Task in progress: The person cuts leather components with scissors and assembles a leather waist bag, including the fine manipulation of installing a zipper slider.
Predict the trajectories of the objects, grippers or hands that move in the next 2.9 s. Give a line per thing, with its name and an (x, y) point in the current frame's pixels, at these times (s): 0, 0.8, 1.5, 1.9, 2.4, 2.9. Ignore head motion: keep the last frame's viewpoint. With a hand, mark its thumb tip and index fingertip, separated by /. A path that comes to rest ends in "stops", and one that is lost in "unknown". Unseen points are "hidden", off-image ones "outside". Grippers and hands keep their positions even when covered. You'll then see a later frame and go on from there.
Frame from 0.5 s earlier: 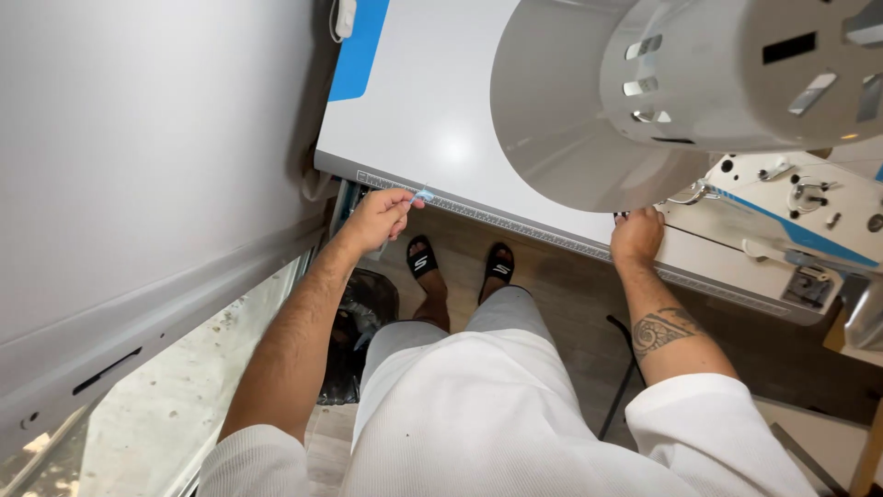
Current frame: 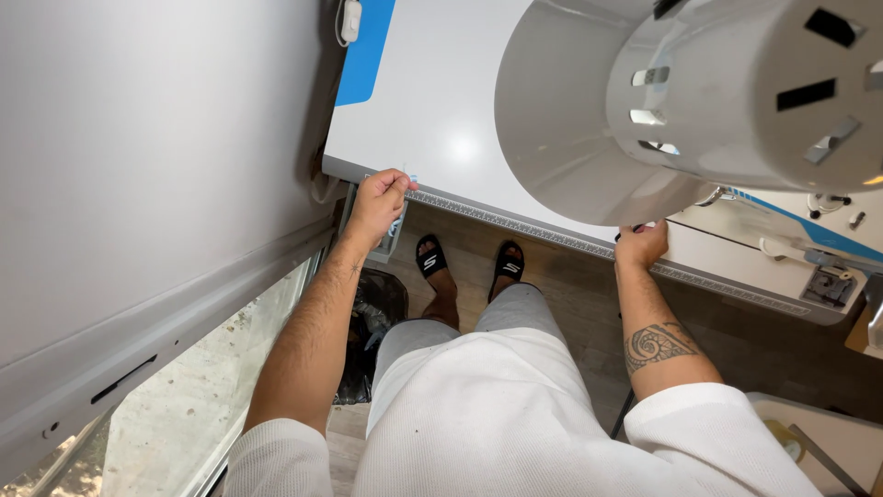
light blue zipper strip: (413, 181) (435, 179) (445, 165) (444, 162) (433, 167) (435, 170)
black thread snips: (629, 232) (469, 168) (445, 179) (445, 179) hidden hidden
left hand: (404, 178)/(415, 187) (433, 187)/(438, 190) (433, 176)/(441, 180) (436, 176)/(444, 182) (437, 178)/(444, 185) (436, 176)/(434, 188)
right hand: (623, 228)/(639, 228) (437, 171)/(453, 171) (448, 170)/(439, 190) (447, 171)/(442, 191) (447, 174)/(448, 195) (445, 175)/(459, 197)

